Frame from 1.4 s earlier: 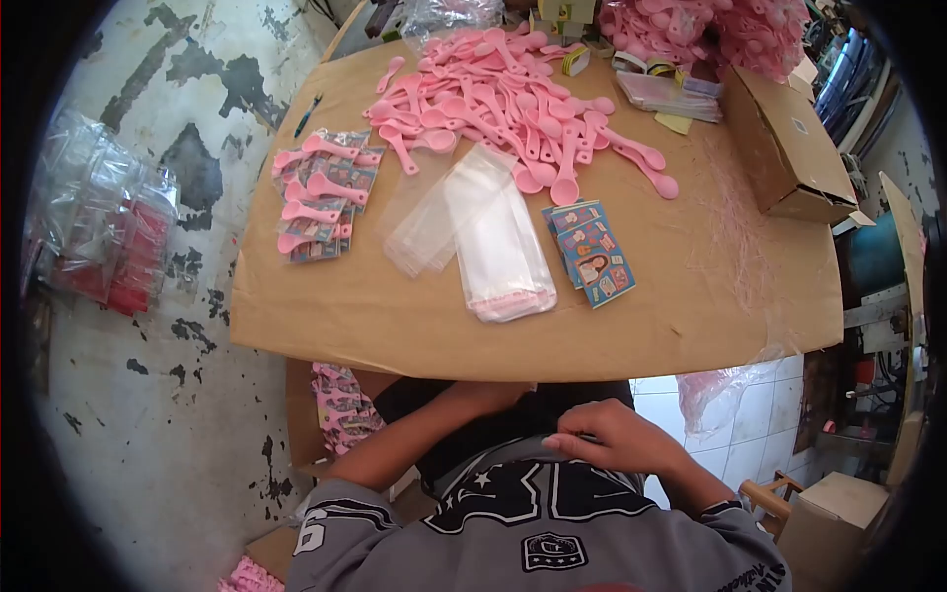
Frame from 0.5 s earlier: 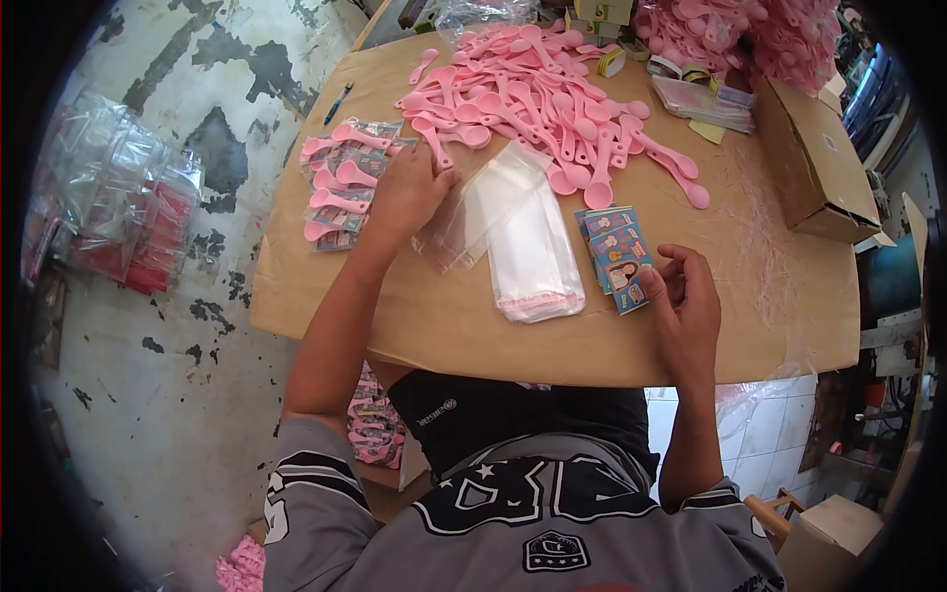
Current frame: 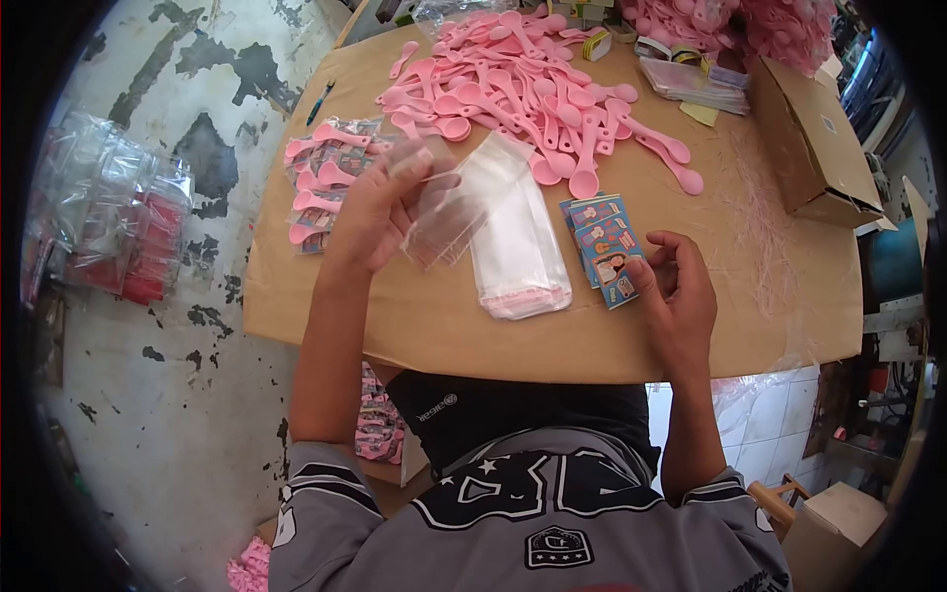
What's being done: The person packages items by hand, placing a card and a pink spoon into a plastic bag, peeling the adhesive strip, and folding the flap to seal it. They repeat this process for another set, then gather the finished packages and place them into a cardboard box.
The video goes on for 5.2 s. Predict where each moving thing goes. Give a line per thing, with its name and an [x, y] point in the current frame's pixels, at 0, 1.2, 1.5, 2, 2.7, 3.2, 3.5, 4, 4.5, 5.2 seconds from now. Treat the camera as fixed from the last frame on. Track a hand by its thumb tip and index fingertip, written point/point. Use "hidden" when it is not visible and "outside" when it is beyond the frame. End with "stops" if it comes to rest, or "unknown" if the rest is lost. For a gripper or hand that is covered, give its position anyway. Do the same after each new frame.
clear plastic bag: [414, 172] [496, 247] [527, 263] [545, 264] [534, 279] [505, 269] [439, 259] [443, 268] [436, 249] [534, 278]
blue illustrated card: [614, 262] [580, 265] [574, 287] [540, 257] [523, 266] [506, 261] [448, 256] [449, 265] [438, 245] [528, 259]
pink plastic spoon: [658, 141] [658, 141] [658, 141] [658, 141] [658, 141] [658, 141] [658, 141] [626, 204] [580, 284] [520, 251]
left hand: [418, 158]/[430, 150] [510, 225]/[516, 202] [530, 235]/[538, 211] [544, 258]/[556, 241] [502, 240]/[486, 178] [501, 238]/[515, 200] [413, 225]/[437, 202] [408, 240]/[435, 217] [388, 235]/[413, 199] [506, 237]/[540, 207]
right hand: [629, 261]/[654, 244] [602, 281]/[598, 267] [601, 293]/[597, 279] [594, 275]/[593, 261] [551, 291]/[565, 292] [561, 322]/[577, 307] [634, 201]/[635, 178] [644, 109]/[632, 89] [624, 291]/[626, 285] [562, 308]/[596, 273]

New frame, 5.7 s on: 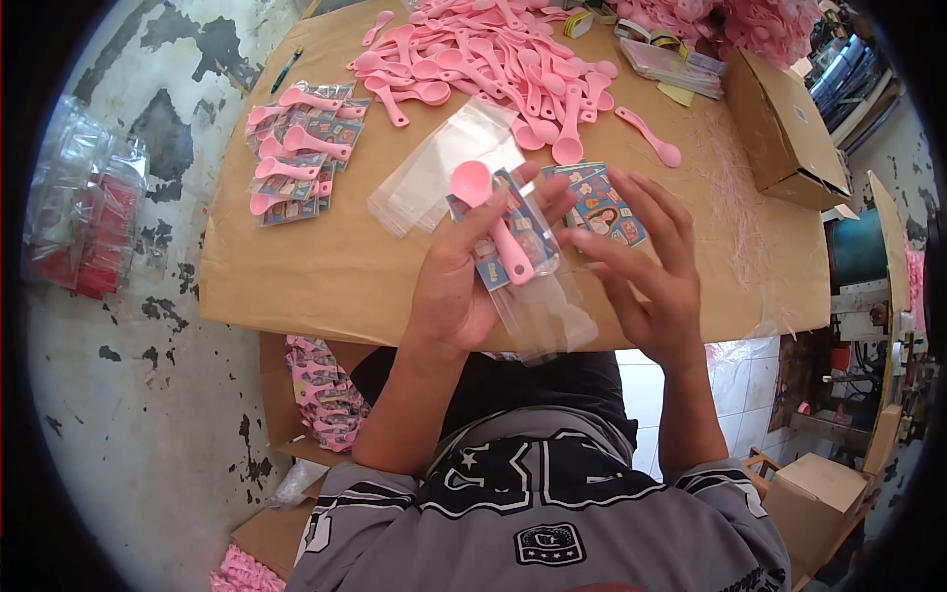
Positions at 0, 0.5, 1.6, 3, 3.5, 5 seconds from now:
clear plastic bag: [518, 259] [583, 248] [568, 292] [569, 287] hidden hidden
blue illustrated card: [503, 232] [579, 270] [568, 306] [566, 287] hidden hidden
pink plastic spoon: [493, 219] [593, 207] hidden [572, 248] hidden hidden
clear plastic bag: hidden hidden [427, 174] [427, 174] [427, 174] [411, 163]
blue illustrated card: [607, 212] [607, 212] [607, 212] [607, 212] [607, 212] [679, 189]
left hand: [496, 190]/[533, 167] [518, 201]/[549, 168] [579, 273]/[566, 211] [529, 264]/[537, 253] [438, 237]/[453, 197] [394, 137]/[388, 143]
right hand: [600, 262]/[579, 248] [593, 254]/[610, 178] [650, 189]/[664, 178] [617, 267]/[606, 269] [649, 240]/[661, 199] [685, 201]/[668, 202]

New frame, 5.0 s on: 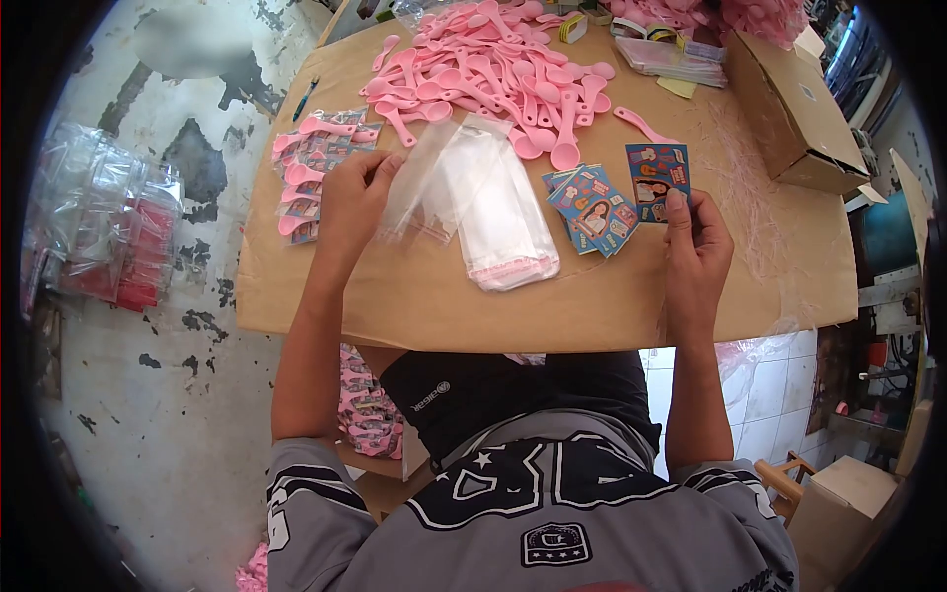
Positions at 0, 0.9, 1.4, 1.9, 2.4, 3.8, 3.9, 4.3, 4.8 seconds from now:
clear plastic bag: [414, 181] [443, 199] [509, 228] [534, 228] [524, 246] [432, 212] [443, 213] [468, 216] [508, 238]
blue illustrated card: [658, 182] [565, 227] [548, 235] [521, 221] [497, 231] [444, 210] [453, 211] [465, 209] [499, 232]
pink plastic spoon: [644, 127] [644, 127] [644, 127] [644, 127] [644, 127] [545, 240] [537, 235] [512, 226] [495, 212]
left hand: [398, 158]/[396, 163] [464, 197]/[467, 172] [521, 216]/[528, 192] [542, 226]/[547, 188] [494, 209]/[489, 152] [395, 200]/[419, 156] [406, 200]/[429, 157] [427, 193]/[450, 156] [490, 194]/[525, 166]
right hand: [675, 194]/[661, 197] [595, 238]/[593, 218] [583, 250]/[577, 230] [561, 236]/[556, 224] [531, 248]/[562, 260] [595, 239]/[607, 228] [591, 235]/[603, 226] [572, 250]/[578, 239] [546, 268]/[586, 202]

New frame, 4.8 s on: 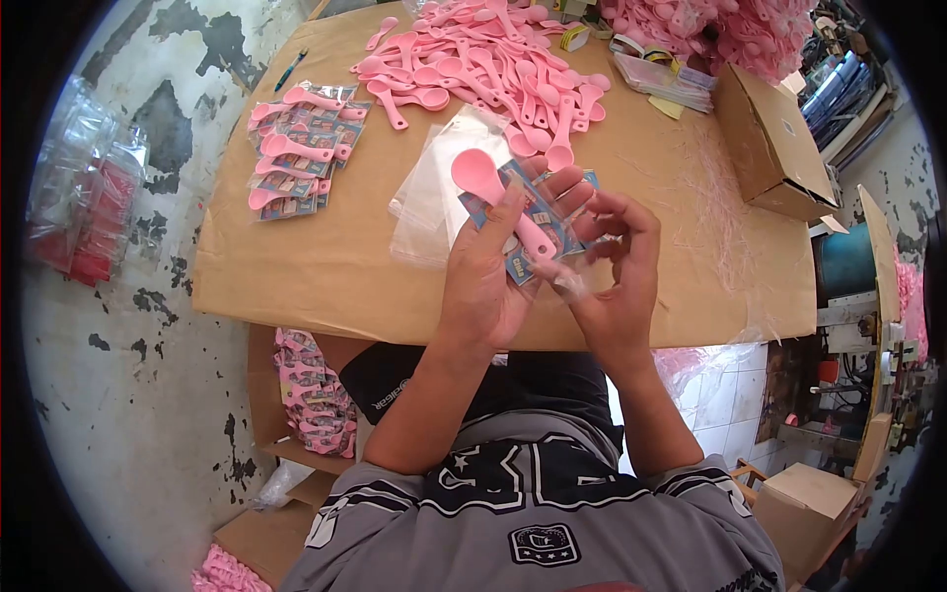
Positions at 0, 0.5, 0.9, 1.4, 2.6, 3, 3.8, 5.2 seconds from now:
clear plastic bag: [518, 229] [538, 242] [530, 235] [622, 236] [594, 294] [565, 256] [591, 266] hidden
blue illustrated card: [513, 222] [531, 224] [524, 217] [588, 243] [592, 305] [565, 266] [588, 268] hidden
pink plastic spoon: [502, 203] [518, 211] [509, 207] hidden [600, 275] [560, 229] [577, 230] hidden
clear plastic bag: hidden hidden hidden hidden hidden hidden [452, 201] [420, 197]
left hand: [507, 183]/[537, 160] [534, 189]/[565, 177] [530, 182]/[559, 167] [512, 190]/[547, 175] [601, 291]/[596, 218] [572, 238]/[572, 207] [548, 235]/[558, 224] [434, 172]/[415, 177]
right hand: [550, 262]/[598, 202] [561, 269]/[588, 214] [605, 287]/[594, 269] [610, 258]/[621, 197] [657, 211]/[669, 200] [694, 215]/[684, 216] [629, 239]/[616, 240] [605, 221]/[619, 215]

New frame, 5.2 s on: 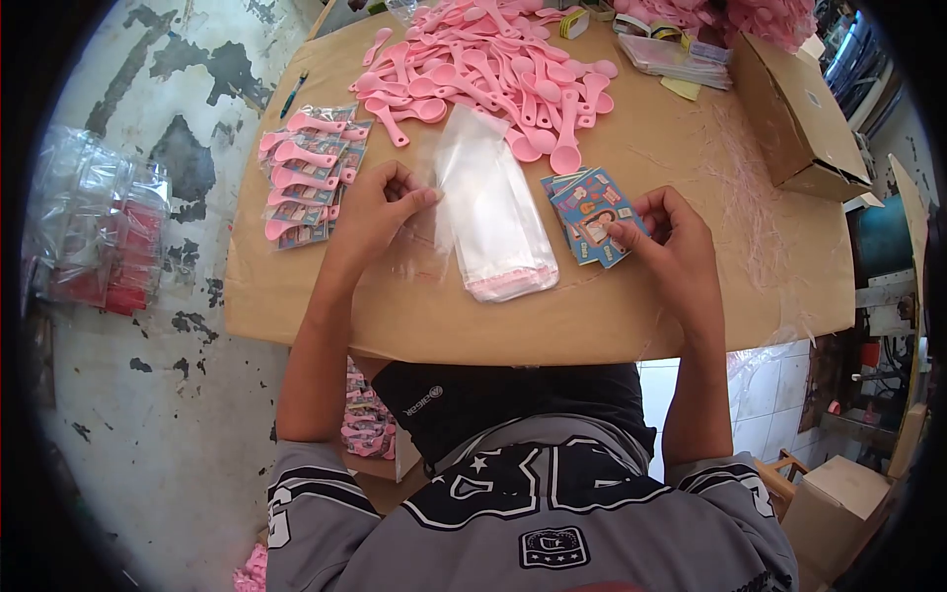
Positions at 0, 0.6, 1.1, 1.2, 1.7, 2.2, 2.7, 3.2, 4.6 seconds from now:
clear plastic bag: [426, 215] [362, 162] [395, 213] [404, 215] [411, 220] [433, 212] [435, 220] [470, 227] [455, 249]
blue illustrated card: [601, 216] [650, 190] [570, 225] [568, 226] [596, 228] [570, 243] [575, 248] [542, 250] [441, 242]
left hand: [434, 190]/[418, 196] [356, 167]/[376, 163] [403, 218]/[413, 214] [409, 220]/[423, 214] [416, 211]/[436, 208] [459, 215]/[464, 188] [477, 225]/[477, 197] [499, 230]/[506, 202] [427, 205]/[449, 179]
right hand: [615, 227]/[633, 217] [675, 200]/[660, 199] [594, 247]/[588, 232] [595, 247]/[589, 233] [617, 255]/[612, 236] [600, 256]/[594, 236] [607, 257]/[598, 241] [595, 260]/[600, 237] [537, 307]/[519, 298]

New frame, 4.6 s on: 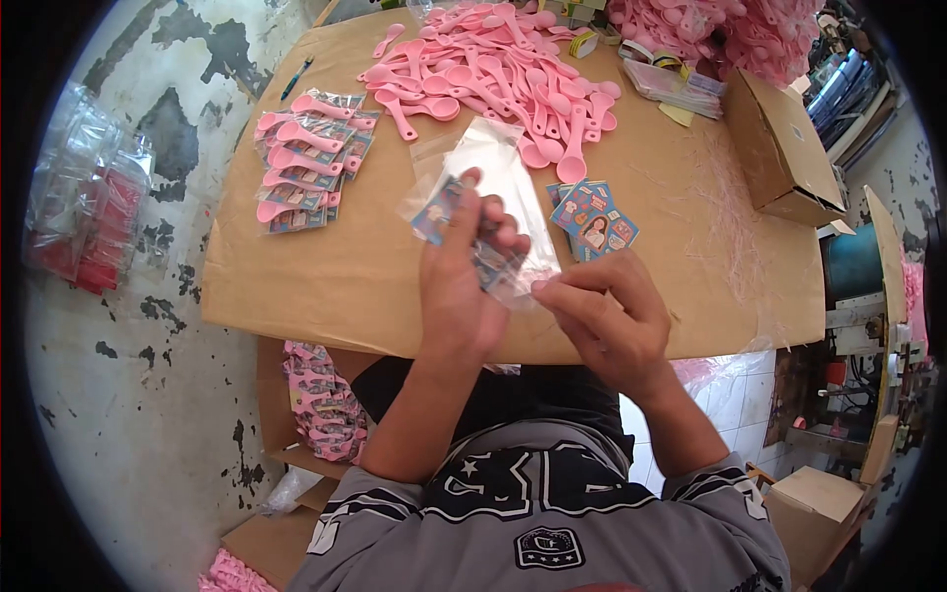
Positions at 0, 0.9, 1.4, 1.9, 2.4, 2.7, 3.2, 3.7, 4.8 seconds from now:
clear plastic bag: [476, 241] [384, 234] [438, 240] [516, 259] [522, 275] [555, 306] [557, 270] [587, 294] [573, 278]
blue illustrated card: [466, 232] [387, 235] [438, 239] [515, 258] [501, 249] [542, 276] [551, 298] [580, 324] [573, 283]
pink plastic spoon: [574, 145] [630, 137] [506, 275] [508, 251] [497, 238] [540, 261] hidden hidden [571, 249]
left hand: [456, 194]/[475, 173] [348, 216]/[371, 186] [396, 223]/[430, 179] [489, 227]/[521, 199] [490, 205]/[525, 181] [530, 229]/[571, 217] [563, 257]/[559, 215] [589, 292]/[579, 219] [552, 257]/[555, 233]
right hand: [557, 300]/[546, 288] [635, 147]/[629, 127] [554, 297]/[544, 276] [547, 302]/[571, 281] [636, 308]/[639, 285] [575, 316]/[557, 288] [589, 269]/[604, 211] [606, 239]/[621, 216] [603, 256]/[596, 245]

